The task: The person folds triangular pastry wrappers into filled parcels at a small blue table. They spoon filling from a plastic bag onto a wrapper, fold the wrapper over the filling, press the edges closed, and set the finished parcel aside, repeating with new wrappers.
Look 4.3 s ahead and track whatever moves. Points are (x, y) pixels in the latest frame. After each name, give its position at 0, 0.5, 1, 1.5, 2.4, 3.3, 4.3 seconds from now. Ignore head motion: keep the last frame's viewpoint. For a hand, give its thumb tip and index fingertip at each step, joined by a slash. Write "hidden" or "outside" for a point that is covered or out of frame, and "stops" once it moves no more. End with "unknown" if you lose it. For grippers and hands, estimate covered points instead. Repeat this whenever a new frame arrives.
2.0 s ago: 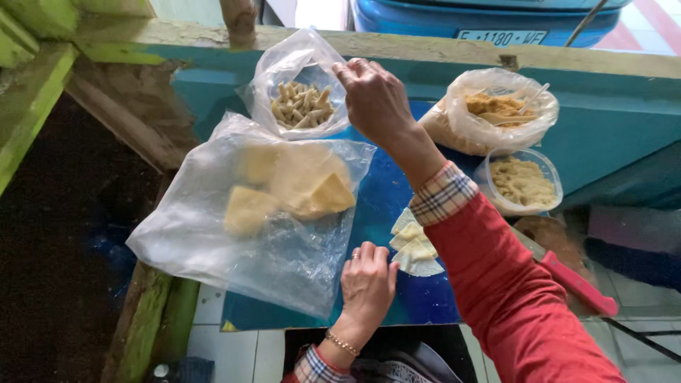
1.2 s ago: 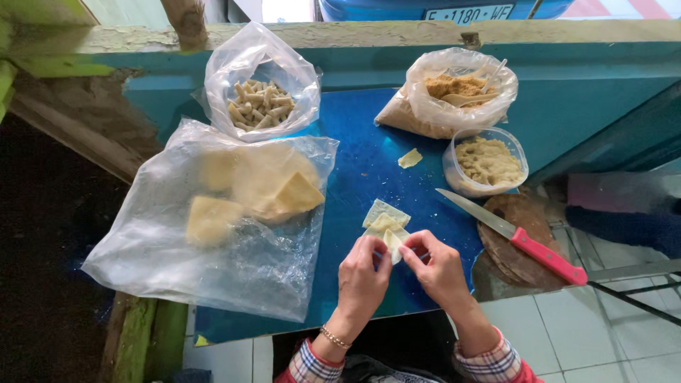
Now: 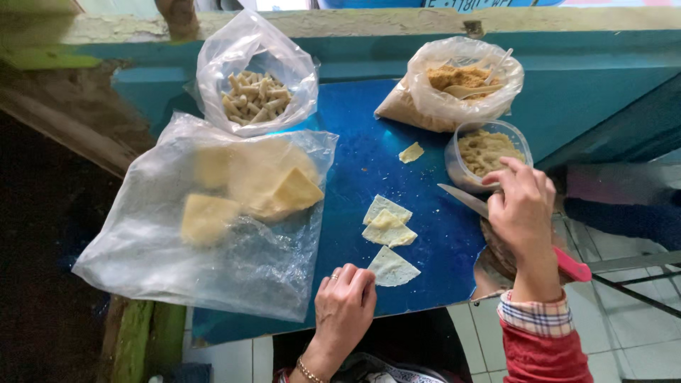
small clear plastic spoon: (471, 90) (471, 90) (450, 74) (435, 67) (457, 72) (445, 148) (416, 250)
left hand: (372, 283)/(369, 282) (355, 264)/(356, 260) (354, 249)/(354, 242) (360, 229)/(363, 212) (386, 269)/(388, 250) (375, 265)/(379, 255) (414, 268)/(428, 246)
right hand: (495, 193)/(482, 181) (426, 205)/(406, 195) (460, 56)/(463, 49) (434, 45)/(435, 51) (469, 53)/(473, 58) (484, 144)/(474, 148) (453, 249)/(453, 239)

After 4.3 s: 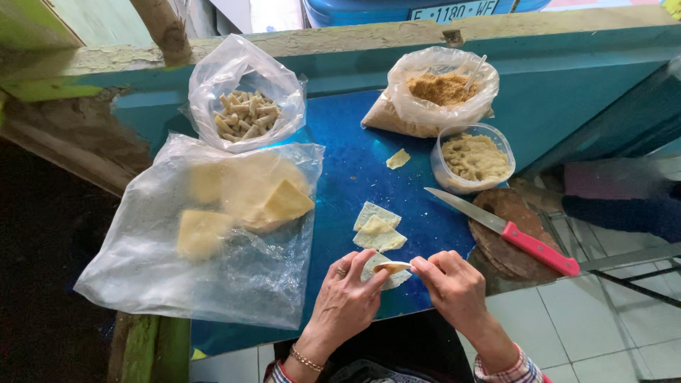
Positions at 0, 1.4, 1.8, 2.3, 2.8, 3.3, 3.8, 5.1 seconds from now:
triangular pastry wrapper: (387, 276) (387, 276) (387, 276) (376, 262) (356, 257) (363, 245) (369, 246) (362, 245)
small clear plastic spoon: (395, 266) (399, 92) hidden hidden hidden hidden hidden hidden
left hand: (376, 291)/(387, 268) (310, 270)/(306, 266) (343, 273)/(334, 269) (360, 274)/(355, 268) (347, 268)/(345, 257) (361, 263)/(361, 251) (364, 258)/(365, 256) (361, 259)/(358, 258)
right hand: (414, 269)/(413, 260) (416, 90)/(416, 76) (383, 246)/(386, 241) (397, 267)/(402, 262) (368, 264)/(370, 256) (373, 267)/(367, 253) (375, 261)/(376, 256) (369, 257)/(369, 253)

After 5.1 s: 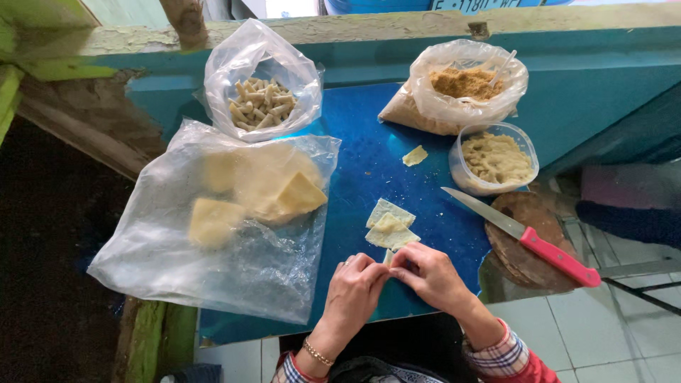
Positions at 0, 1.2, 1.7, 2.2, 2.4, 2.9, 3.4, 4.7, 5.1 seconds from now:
triangular pastry wrapper: (388, 259) (387, 257) (385, 269) (379, 258) (365, 250) (246, 87) hidden hidden hidden
triangular pastry wrapper: (392, 234) (392, 234) (392, 234) (392, 234) (392, 234) (392, 234) (385, 232) (388, 251) (388, 251)
left hand: (387, 275)/(385, 274) (383, 271)/(378, 270) (381, 277)/(376, 275) (368, 259)/(369, 254) (342, 248)/(345, 236) (312, 270)/(315, 263) (343, 246)/(334, 240) (368, 263)/(368, 261) (351, 243)/(347, 241)
right hand: (394, 272)/(395, 268) (392, 272)/(393, 266) (391, 276)/(389, 265) (385, 267)/(376, 250) (359, 264)/(360, 238) (230, 101)/(221, 86) (375, 246)/(387, 239) (475, 182)/(478, 176) (390, 235)/(361, 222)

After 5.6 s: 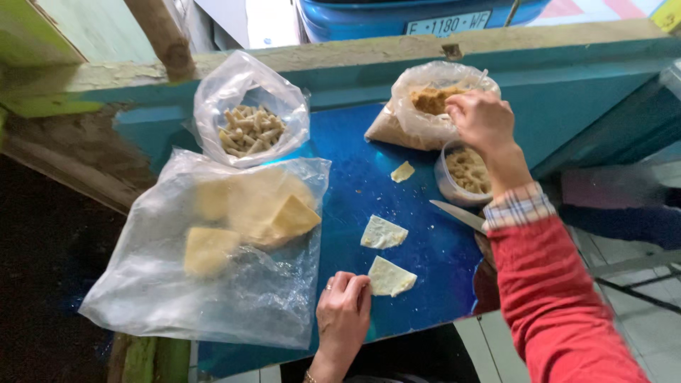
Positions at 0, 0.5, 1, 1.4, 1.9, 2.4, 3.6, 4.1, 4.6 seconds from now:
small clear plastic spoon: (447, 112) (423, 84) (440, 85) (462, 101) (427, 230) (426, 283) (391, 273) (431, 169) hidden
left hand: (369, 286)/(366, 283) (355, 242)/(354, 239) (364, 244)/(363, 242) (371, 278)/(370, 277) (381, 296)/(380, 287) (406, 304)/(413, 290) (365, 289)/(361, 288) (358, 282)/(352, 281) (370, 300)/(360, 298)
right hand: (448, 113)/(450, 106) (437, 76)/(436, 73) (460, 74)/(458, 76) (481, 93)/(478, 94) (451, 228)/(447, 223) (455, 290)/(445, 276) (423, 280)/(404, 268) (463, 178)/(455, 174) (450, 146)/(454, 136)

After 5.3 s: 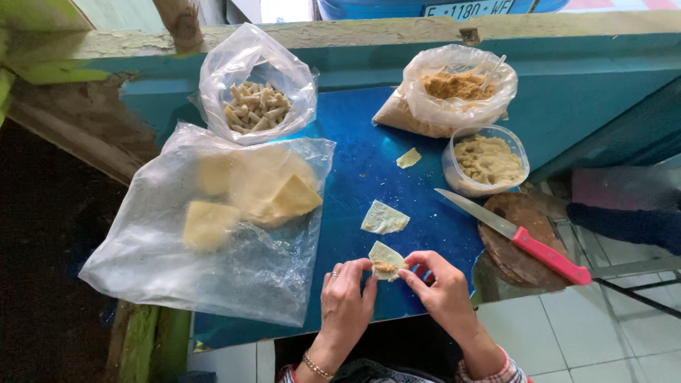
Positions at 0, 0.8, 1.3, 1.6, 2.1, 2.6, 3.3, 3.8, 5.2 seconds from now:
triangular pastry wrapper: (387, 262) (383, 252) (383, 252) (380, 248) (382, 245) (381, 241) (365, 242) hidden hidden
left hand: (374, 276)/(369, 268) (383, 264)/(382, 261) (377, 248)/(371, 247) (383, 254)/(379, 254) (379, 242)/(369, 242) (365, 228)/(361, 231) (315, 229)/(315, 238) (299, 234)/(300, 237) (350, 241)/(342, 244)
right hand: (401, 273)/(407, 262) (395, 268)/(391, 257) (395, 258)/(387, 247) (389, 248)/(390, 245) (386, 251)/(388, 246) (384, 246)/(372, 227) (325, 251)/(323, 230) (242, 107)/(236, 95) (446, 123)/(441, 118)

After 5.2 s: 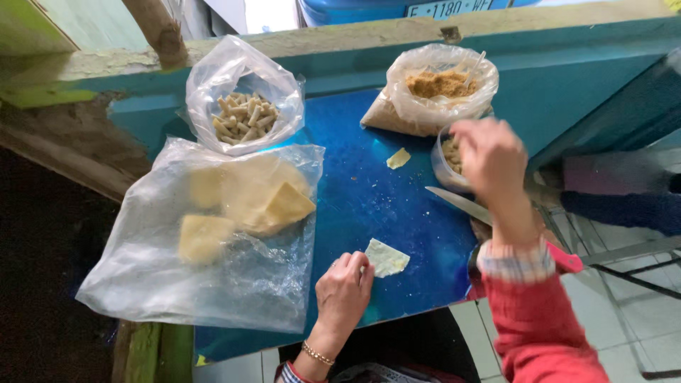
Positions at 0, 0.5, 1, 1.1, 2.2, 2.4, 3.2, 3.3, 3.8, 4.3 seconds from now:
small clear plastic spoon: hidden hidden (450, 84) (453, 86) (411, 256) (410, 253) (410, 236) (408, 231) (441, 88) hidden
left hand: (372, 264)/(364, 268) (354, 245)/(345, 247) (358, 260)/(352, 265) (358, 262)/(352, 268) (382, 278)/(395, 258) (386, 280)/(400, 258) (379, 265)/(385, 245) (378, 269)/(382, 250) (344, 272)/(342, 261) (365, 264)/(355, 261)
right hand: (461, 139)/(457, 135) (444, 66)/(446, 73) (470, 74)/(473, 78) (474, 75)/(478, 79) (432, 253)/(431, 250) (433, 251)/(433, 246) (436, 233)/(436, 231) (435, 227)/(433, 229) (457, 80)/(462, 80) (402, 245)/(406, 242)

